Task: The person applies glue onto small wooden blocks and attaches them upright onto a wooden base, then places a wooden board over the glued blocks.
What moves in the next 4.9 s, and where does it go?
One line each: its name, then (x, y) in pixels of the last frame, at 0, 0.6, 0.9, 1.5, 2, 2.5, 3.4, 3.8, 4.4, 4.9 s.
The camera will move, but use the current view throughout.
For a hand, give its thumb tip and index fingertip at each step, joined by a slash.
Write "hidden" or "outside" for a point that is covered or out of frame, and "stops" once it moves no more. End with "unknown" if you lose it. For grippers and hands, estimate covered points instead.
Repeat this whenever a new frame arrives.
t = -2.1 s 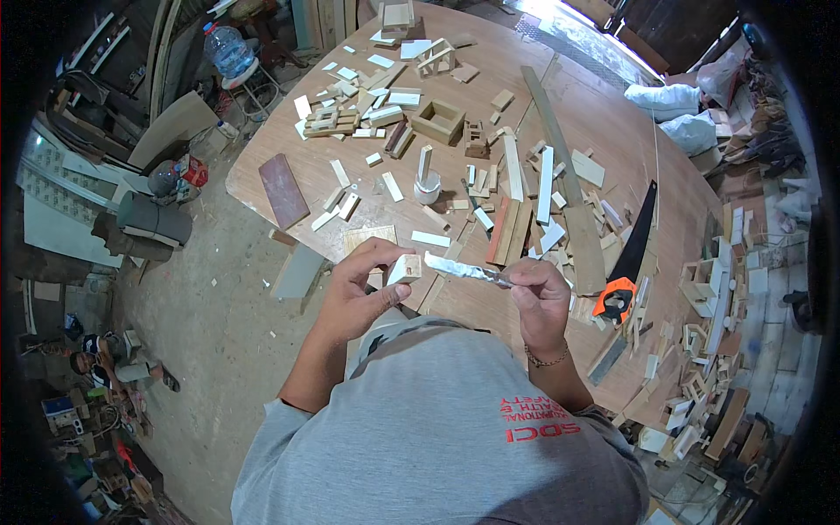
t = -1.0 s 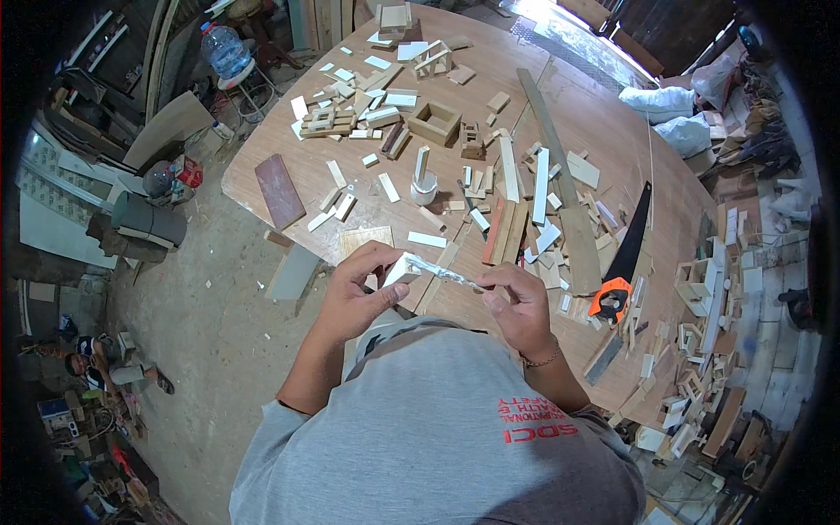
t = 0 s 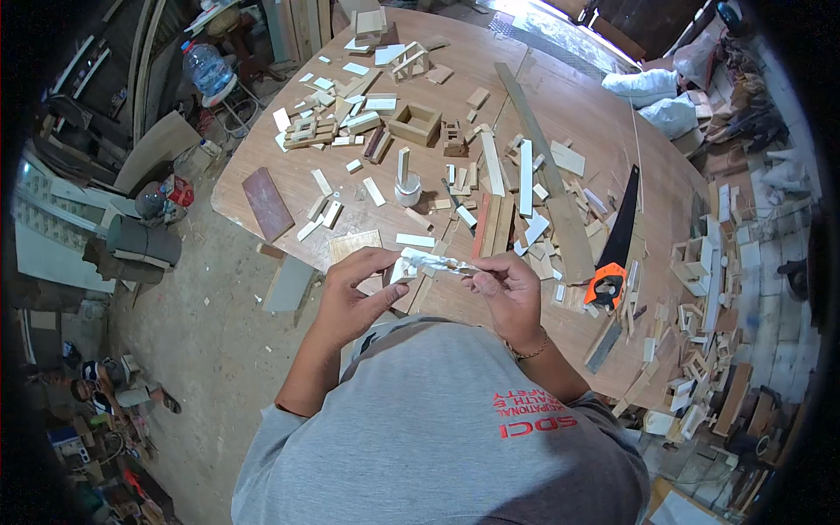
small wooden block: (403, 269) (409, 282) (401, 286) (416, 306) (425, 293) (425, 274) (396, 275) (365, 256) (305, 219) (307, 209)
glue-covered metal spreader: (444, 264) (450, 277) (442, 303) (413, 290) (428, 274) (428, 284) (406, 249) (362, 229) (296, 195) (391, 171)
left hand: (404, 289)/(405, 255) (410, 295)/(407, 267) (399, 293)/(401, 268) (415, 303)/(414, 281) (426, 310)/(420, 282) (422, 295)/(418, 267) (399, 290)/(393, 264) (369, 276)/(365, 245) (305, 233)/(305, 211) (306, 224)/(308, 199)
right hand: (476, 277)/(472, 268) (484, 288)/(487, 280) (476, 307)/(484, 295) (456, 299)/(461, 290) (465, 289)/(472, 282) (465, 297)/(469, 289) (442, 269)/(447, 263) (399, 250)/(405, 244) (331, 215)/(334, 211) (413, 190)/(418, 191)

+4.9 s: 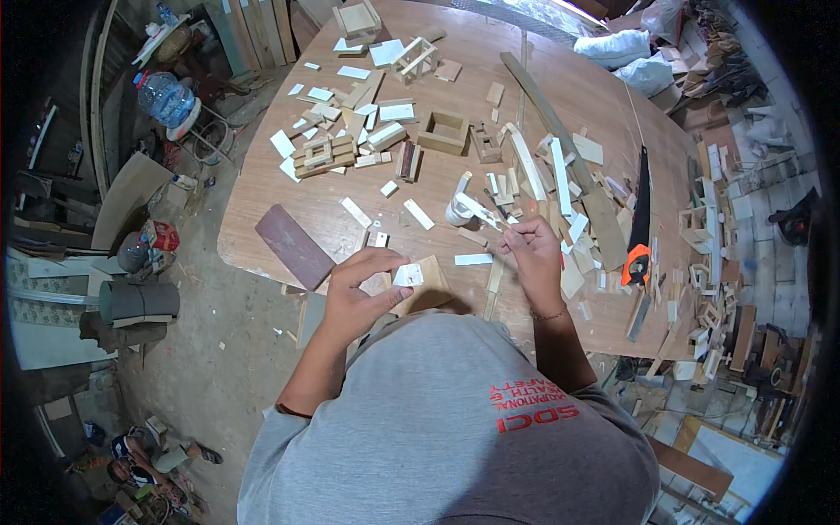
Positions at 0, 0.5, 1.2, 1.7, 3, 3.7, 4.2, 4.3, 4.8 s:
small wooden block: (407, 276) (397, 278) (411, 264) (452, 277) (432, 319) (418, 336) (417, 323) (421, 321) (429, 320)
glue-covered metal spreader: (486, 215) (481, 206) (467, 216) stops
square plywood base: (421, 283) (421, 283) (421, 283) (419, 284) (389, 331) (408, 328) (413, 323) stops
left hand: (410, 293)/(405, 265) (400, 293)/(397, 275) (413, 275)/(409, 252) (409, 294)/(394, 282) (373, 343)/(375, 311) (391, 344)/(397, 319) (394, 339)/(403, 315) (396, 337)/(406, 314) (401, 338)/(413, 310)
right hand: (508, 232)/(511, 232) (496, 204)/(500, 204) (418, 267)/(408, 261) (441, 270)/(439, 276) (438, 338)/(433, 301) (413, 358)/(413, 324) (409, 338)/(407, 312) (411, 333)/(409, 309) (418, 331)/(412, 309)

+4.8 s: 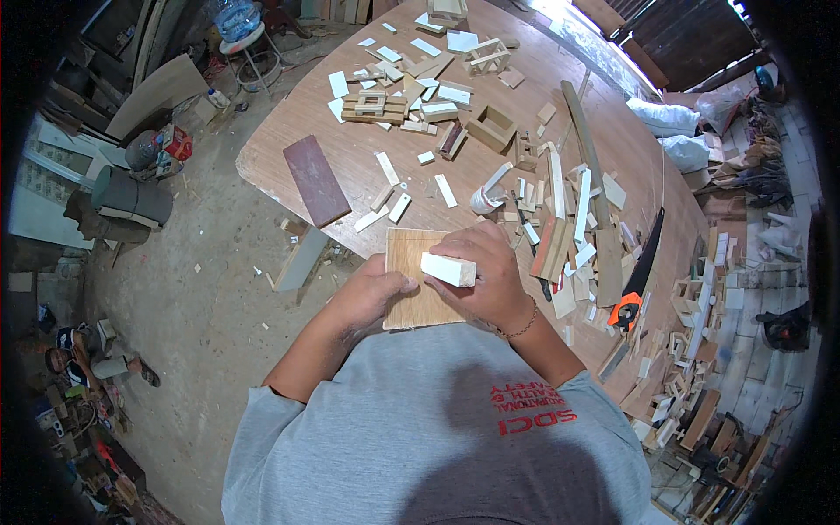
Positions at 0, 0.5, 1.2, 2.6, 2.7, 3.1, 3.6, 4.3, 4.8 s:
small wooden block: (449, 269) (449, 266) (452, 269) (418, 262) (421, 263) (422, 259) (419, 259) (420, 260) (423, 252)
left hand: (412, 282)/(429, 262) (411, 281)/(427, 261) (412, 282)/(428, 263) (398, 281)/(385, 251) (405, 287)/(395, 256) (417, 274)/(411, 247) (413, 268)/(409, 255) (417, 273)/(414, 247) (411, 285)/(403, 245)
right hand: (432, 279)/(438, 252) (432, 277)/(437, 249) (430, 278)/(437, 250) (448, 269)/(440, 264) (449, 268)/(445, 259) (444, 282)/(444, 256) (435, 291)/(433, 259) (439, 285)/(440, 255) (484, 240)/(494, 228)

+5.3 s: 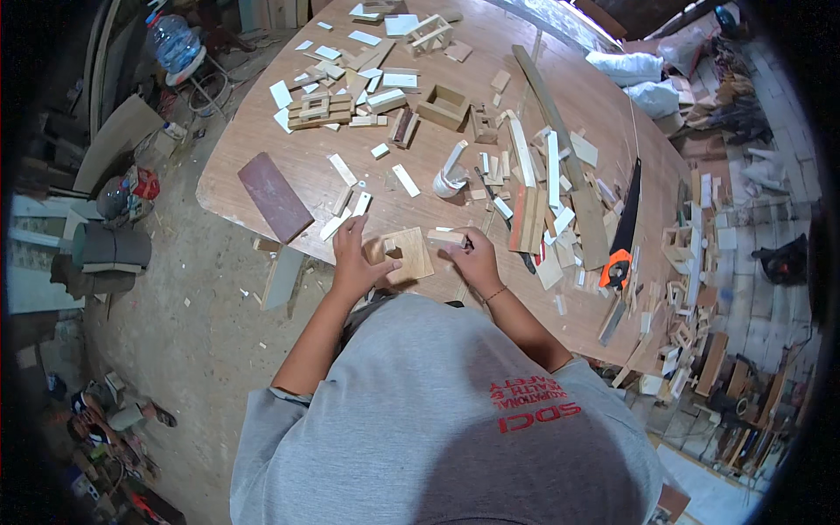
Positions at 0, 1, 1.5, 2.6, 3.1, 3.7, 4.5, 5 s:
glue-covered metal spreader: (458, 182) (459, 180) (492, 187) (482, 194) (470, 219) (466, 232) (472, 237) (459, 244)
small wooden block: (446, 238) (359, 250) (370, 229) (378, 216) (400, 208) (403, 225) (384, 221) (388, 220)
left hand: (397, 265)/(366, 215) (366, 250)/(364, 241) (366, 224)/(372, 229) (373, 217)/(373, 214) (384, 215)/(396, 201) (406, 241)/(394, 211) (387, 241)/(367, 216) (378, 238)/(382, 208)
right hand: (448, 248)/(452, 236) (467, 179)/(468, 176) (518, 188)/(513, 190) (503, 209)/(501, 207) (506, 236)/(497, 227) (489, 249)/(479, 237) (491, 262)/(499, 251) (487, 261)/(495, 256)

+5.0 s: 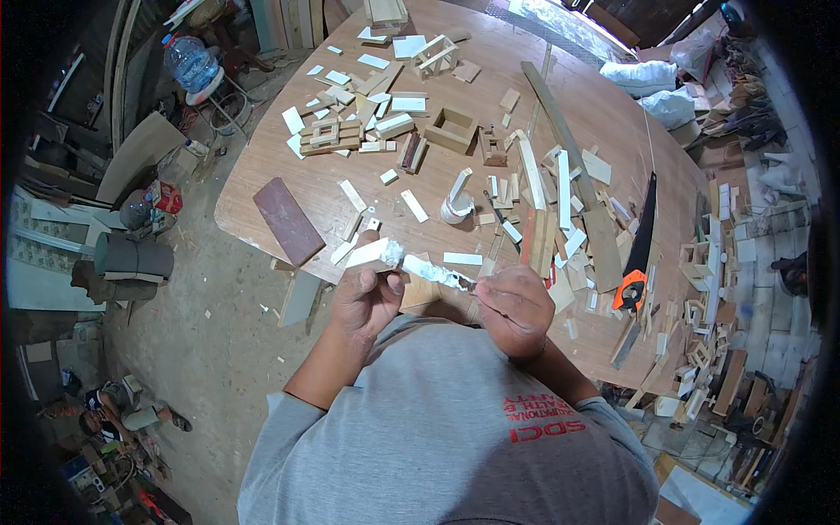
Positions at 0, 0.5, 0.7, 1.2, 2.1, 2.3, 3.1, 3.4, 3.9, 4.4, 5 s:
glue-covered metal spreader: (446, 277) (463, 281) (482, 215) (484, 208) (455, 216) (440, 230) (435, 235) (437, 237) (438, 236) (443, 228) (463, 215)
small wooden block: (373, 256) (381, 252) (379, 248) (382, 244) (398, 245) (399, 247) (405, 249) stops
left hand: (365, 272)/(374, 241) (375, 270)/(386, 233) (367, 259)/(381, 233) (376, 251)/(387, 236) (391, 251)/(397, 245) (391, 257)/(399, 242) (408, 254)/(408, 247) (409, 257)/(408, 248) (410, 257)/(410, 250) (408, 260)/(409, 241) (403, 256)/(404, 247)
right hand: (477, 293)/(483, 290) (477, 298)/(480, 285) (499, 243)/(499, 235) (495, 218)/(494, 215) (476, 246)/(480, 238) (466, 257)/(471, 248) (450, 264)/(455, 258) (455, 263)/(461, 257) (454, 263)/(460, 258) (459, 258)/(463, 254) (475, 249)/(477, 245)

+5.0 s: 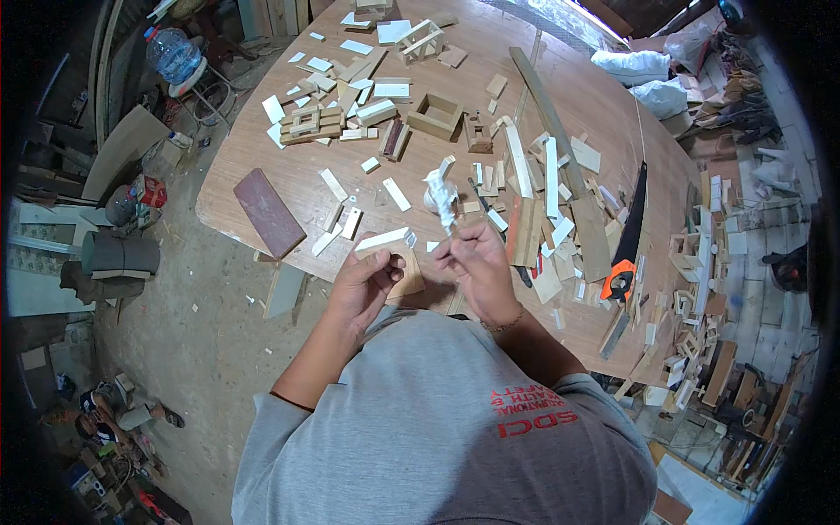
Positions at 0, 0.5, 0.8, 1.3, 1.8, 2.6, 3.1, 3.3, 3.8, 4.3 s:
glue-covered metal spreader: (445, 206) (469, 202) (450, 194) stops
small wooden block: (385, 243) (360, 254) (374, 260) (406, 276) (415, 279) (406, 250) stops
left hand: (381, 250)/(383, 240) (358, 260)/(364, 242) (377, 269)/(376, 251) (417, 291)/(403, 274) (421, 308)/(406, 279) (388, 292)/(362, 266) stops
right hand: (457, 242)/(459, 237) (478, 212)/(481, 210) (464, 193)/(465, 183) (445, 295)/(435, 269) (424, 299)/(421, 279) (405, 259)/(404, 243) (404, 259)/(403, 245) (403, 259)/(402, 245) (401, 262)/(399, 245) (402, 261)/(403, 251)

